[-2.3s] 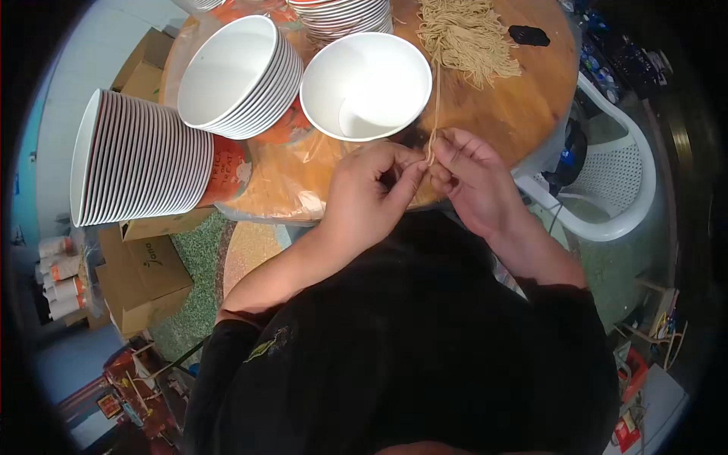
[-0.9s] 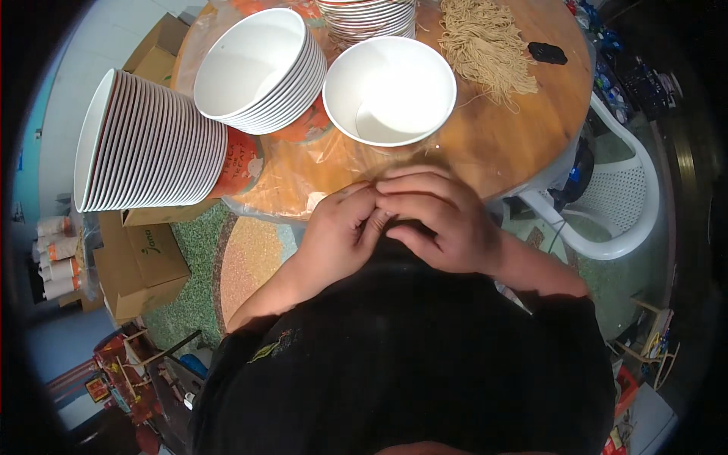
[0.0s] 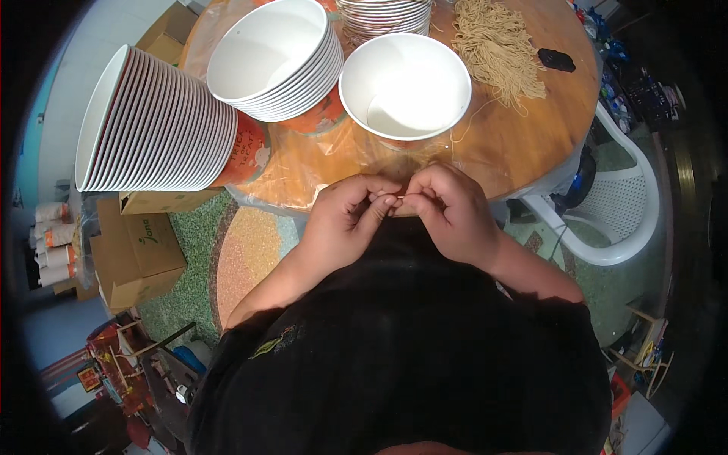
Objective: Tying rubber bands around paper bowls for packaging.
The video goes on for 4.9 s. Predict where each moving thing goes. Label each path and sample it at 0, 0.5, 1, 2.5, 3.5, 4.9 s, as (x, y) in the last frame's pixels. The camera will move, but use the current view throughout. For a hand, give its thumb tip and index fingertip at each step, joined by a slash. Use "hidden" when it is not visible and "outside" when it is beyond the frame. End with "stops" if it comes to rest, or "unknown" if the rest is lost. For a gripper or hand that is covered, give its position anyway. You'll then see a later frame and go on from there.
single white and orange paper bucket: (405, 89) (405, 89) (407, 73) (408, 97) (398, 102) (404, 98)
piece of tan twine: (399, 198) (410, 204) (458, 146) (450, 138) (447, 141) (446, 148)
left hand: (392, 200)/(395, 186) (393, 202)/(392, 190) (440, 135)/(439, 109) (425, 163)/(441, 123) (435, 143)/(432, 138) (444, 145)/(433, 144)
right hand: (409, 198)/(417, 192) (405, 204)/(411, 197) (490, 106)/(481, 104) (454, 144)/(459, 139) unknown

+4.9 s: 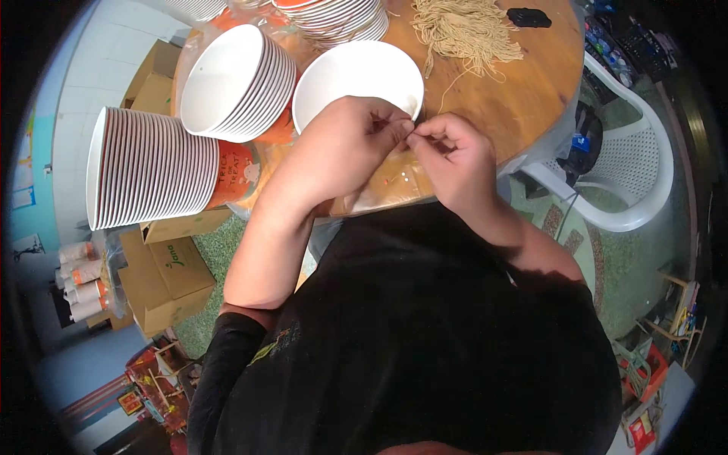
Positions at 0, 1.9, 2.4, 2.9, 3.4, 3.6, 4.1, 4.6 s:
piece of tan twine: (414, 132) (401, 111) stops
left hand: (407, 129)/(400, 131) (402, 126)/(396, 119) (399, 121)/(396, 116) (397, 122)/(395, 115) (403, 138)/(399, 124) (401, 137)/(395, 129) (397, 132)/(390, 126) (383, 120)/(367, 110)
right hand: (416, 136)/(419, 133) (417, 106)/(411, 94) (411, 136)/(414, 121) (405, 129)/(410, 124) (413, 124)/(404, 125) (412, 124)/(402, 128) (418, 107)/(417, 101) (416, 106)/(413, 104)

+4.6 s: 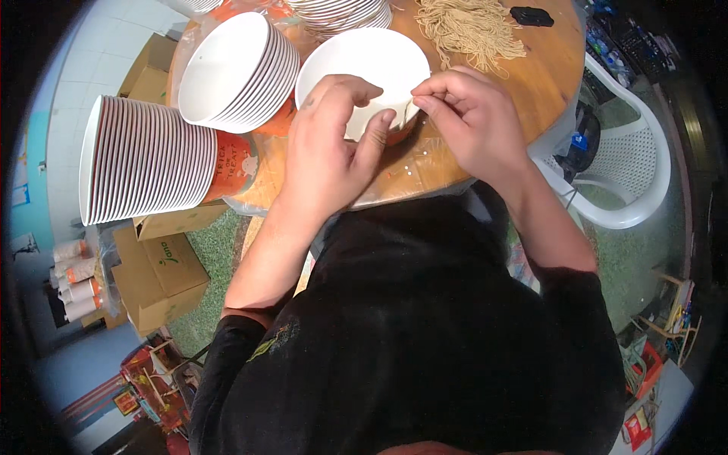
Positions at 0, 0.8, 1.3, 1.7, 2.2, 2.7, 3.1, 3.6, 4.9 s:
piece of tan twine: (407, 108) (408, 127) (404, 117) (395, 109) (404, 108) (402, 102) (399, 108) (406, 105) (398, 106)
left hand: (390, 111)/(375, 101) (395, 126)/(400, 110) (394, 118)/(393, 108) (394, 116)/(395, 106) (390, 111)/(391, 110) (391, 109)/(390, 107) (396, 117)/(391, 102) (405, 128)/(398, 120) (379, 146)/(388, 132)
right hand: (423, 99)/(420, 96) (425, 121)/(429, 116) (419, 108)/(424, 102) (410, 108)/(409, 98) (410, 125)/(418, 117) (407, 117)/(413, 112) (413, 111)/(409, 116) (415, 111)/(410, 119) (415, 93)/(412, 90)

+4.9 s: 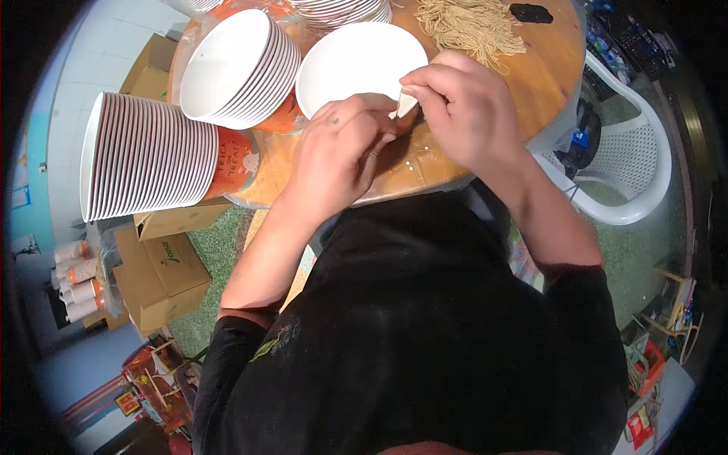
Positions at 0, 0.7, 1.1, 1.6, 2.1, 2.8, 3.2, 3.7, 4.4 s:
left hand: (380, 140)/(390, 126) (399, 101)/(395, 93) (394, 98)/(396, 87) (385, 96)/(394, 84) (395, 102)/(401, 96) (390, 102)/(393, 98) (386, 105)/(394, 89) (387, 98)/(396, 85) (381, 101)/(391, 83)
right hand: (416, 87)/(413, 85) (415, 127)/(410, 123) (407, 123)/(407, 117) (407, 107)/(407, 111) (408, 108)/(405, 106) (407, 99)/(407, 84) (408, 106)/(418, 95) (407, 104)/(417, 100) (410, 107)/(426, 102)

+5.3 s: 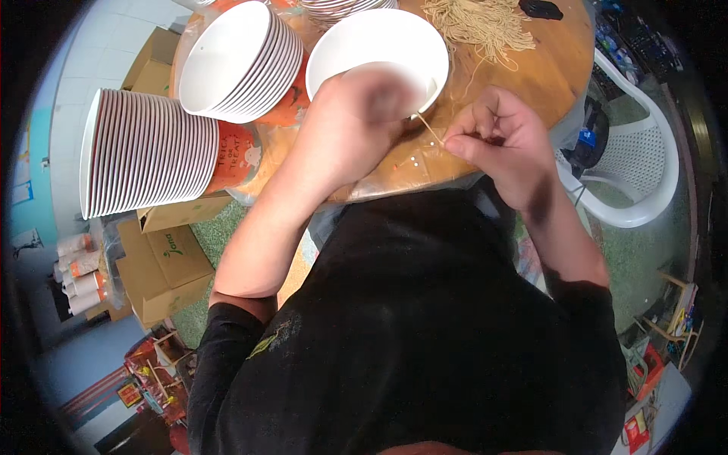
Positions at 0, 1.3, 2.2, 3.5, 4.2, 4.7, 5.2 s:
single white and orange paper bucket: (378, 65) (410, 64) (394, 70) (376, 55) stops
piece of tan twine: (430, 130) (421, 142) (454, 62) (425, 20) (443, 46) stops
left hand: (400, 106)/(405, 97) (404, 128)/(398, 124) (436, 148)/(431, 103) (375, 99)/(389, 71) (402, 112)/(395, 92) (418, 104)/(402, 94) (429, 107)/(408, 97)
right hand: (451, 142)/(480, 135) (442, 176)/(441, 172) (511, 65)/(503, 75) (456, 68)/(431, 61) (449, 86)/(431, 83) (448, 87)/(432, 83) (445, 89)/(427, 87)

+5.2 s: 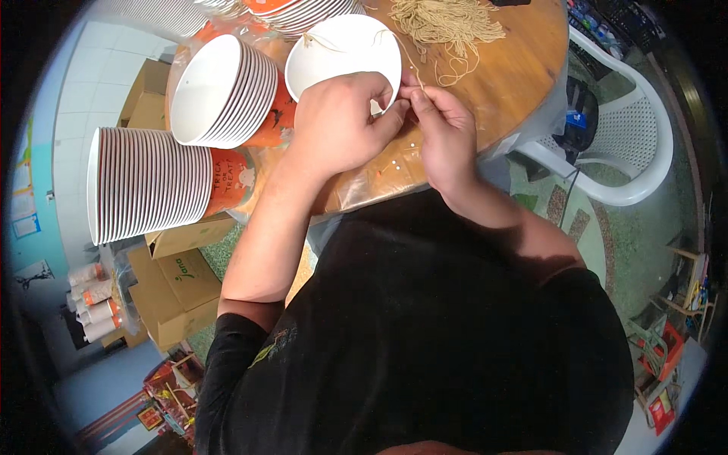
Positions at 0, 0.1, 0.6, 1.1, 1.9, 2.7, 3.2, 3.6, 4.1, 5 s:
piece of tan twine: (408, 55) (407, 55) (407, 53) (404, 55) (412, 91) (380, 117) (369, 117) (376, 97) (403, 71) (400, 72)
left hand: (400, 112)/(379, 105) (396, 106)/(376, 104) (383, 119)/(372, 101) (374, 112)/(365, 100) (410, 135)/(392, 111) (390, 146)/(384, 144) (383, 159)/(370, 158) (363, 115)/(355, 112) (358, 118)/(376, 91) (371, 101)/(374, 97)
right hand: (414, 92)/(398, 92) (414, 91)/(399, 91) (415, 92)/(399, 91) (409, 96)/(391, 92) (427, 109)/(390, 100) (392, 152)/(387, 106) (385, 161)/(379, 136) (423, 81)/(418, 83) (395, 116)/(400, 115) (383, 114)/(389, 114)

